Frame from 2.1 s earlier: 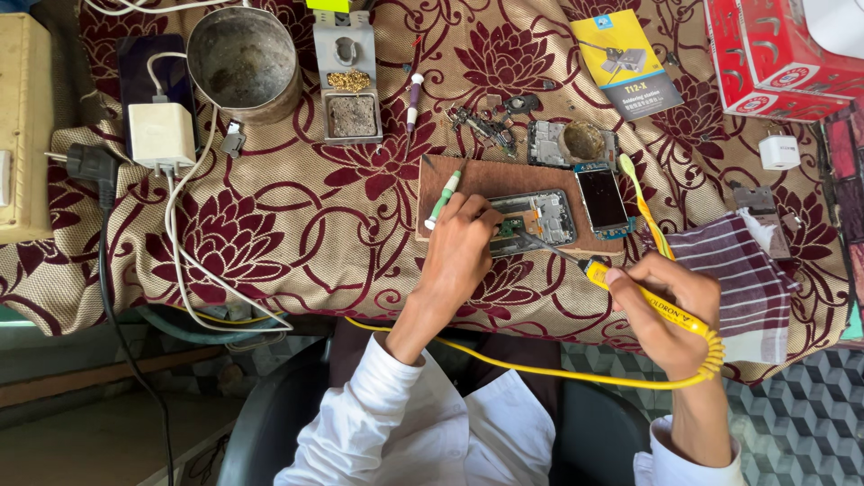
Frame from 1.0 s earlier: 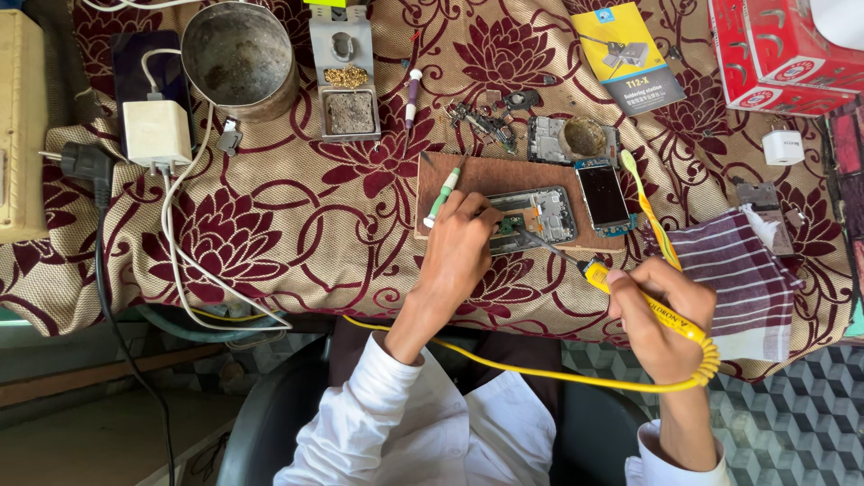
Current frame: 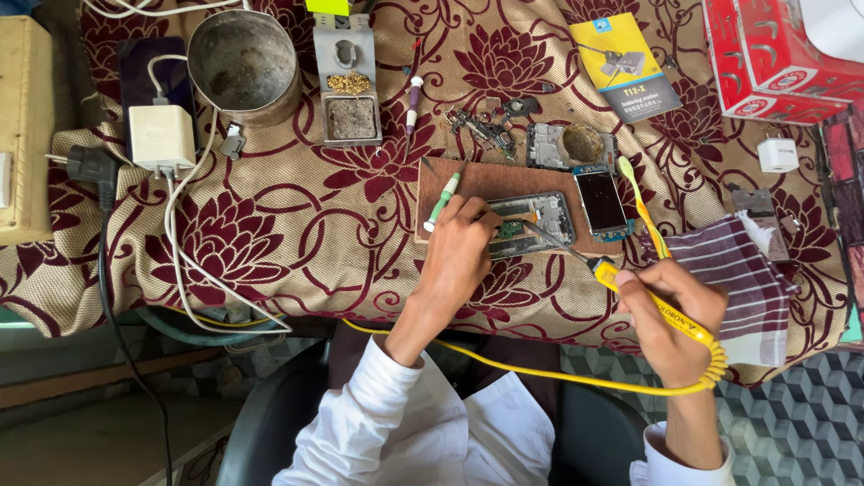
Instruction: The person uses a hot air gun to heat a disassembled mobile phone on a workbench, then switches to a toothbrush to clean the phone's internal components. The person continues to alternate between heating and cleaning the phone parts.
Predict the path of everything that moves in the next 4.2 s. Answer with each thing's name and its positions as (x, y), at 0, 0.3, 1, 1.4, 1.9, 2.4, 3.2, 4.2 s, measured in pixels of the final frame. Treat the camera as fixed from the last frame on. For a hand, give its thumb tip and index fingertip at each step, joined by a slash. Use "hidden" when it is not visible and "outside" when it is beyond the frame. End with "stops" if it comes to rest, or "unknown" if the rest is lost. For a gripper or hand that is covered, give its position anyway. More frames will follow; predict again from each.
yellow soldering iron: (614, 279) (607, 279) (608, 264) (607, 262) (605, 263) (601, 261) (621, 268) (610, 274)
green and white screwdriver: (444, 197) (444, 197) (444, 197) (444, 197) (444, 197) (444, 197) (444, 197) (444, 178)
left hand: (474, 246)/(496, 221) (474, 245)/(497, 221) (472, 245)/(496, 219) (472, 246)/(494, 220) (471, 248)/(495, 218) (472, 249)/(494, 220) (472, 247)/(493, 218) (433, 212)/(458, 188)
right hand: (625, 278)/(630, 295) (616, 276)/(624, 297) (619, 260)/(624, 286) (615, 258)/(626, 281) (612, 265)/(624, 284) (609, 263)/(622, 281) (633, 265)/(636, 285) (619, 272)/(623, 289)

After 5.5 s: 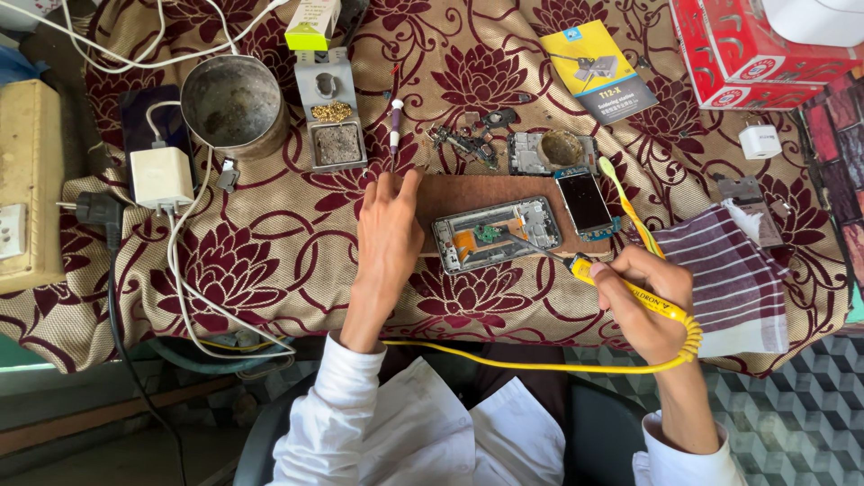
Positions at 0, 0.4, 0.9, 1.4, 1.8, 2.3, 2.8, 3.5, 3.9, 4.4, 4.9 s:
yellow soldering iron: (591, 273) (590, 274) (588, 274) (587, 274) (586, 274) (584, 273) (585, 268) (574, 272) (573, 271) (589, 263) (563, 278)
green and white screwdriver: hidden (439, 221) (422, 194) (432, 201) hidden hidden hidden hidden hidden hidden hidden
left hand: (394, 217)/(412, 172) (472, 222)/(468, 197) (440, 182)/(452, 181) (446, 190)/(456, 204) (439, 197)/(457, 220) (453, 198)/(464, 226) (462, 202)/(471, 230) (466, 205)/(475, 230) (469, 204)/(476, 231) (470, 207)/(477, 234) (478, 209)/(485, 234)
right hand: (599, 269)/(611, 293) (598, 271)/(609, 294) (596, 272)/(607, 295) (594, 272)/(606, 296) (593, 272)/(606, 296) (590, 272)/(603, 293) (593, 265)/(603, 285) (581, 266)/(591, 285) (580, 265)/(591, 282) (594, 260)/(602, 272) (567, 276)/(576, 282)

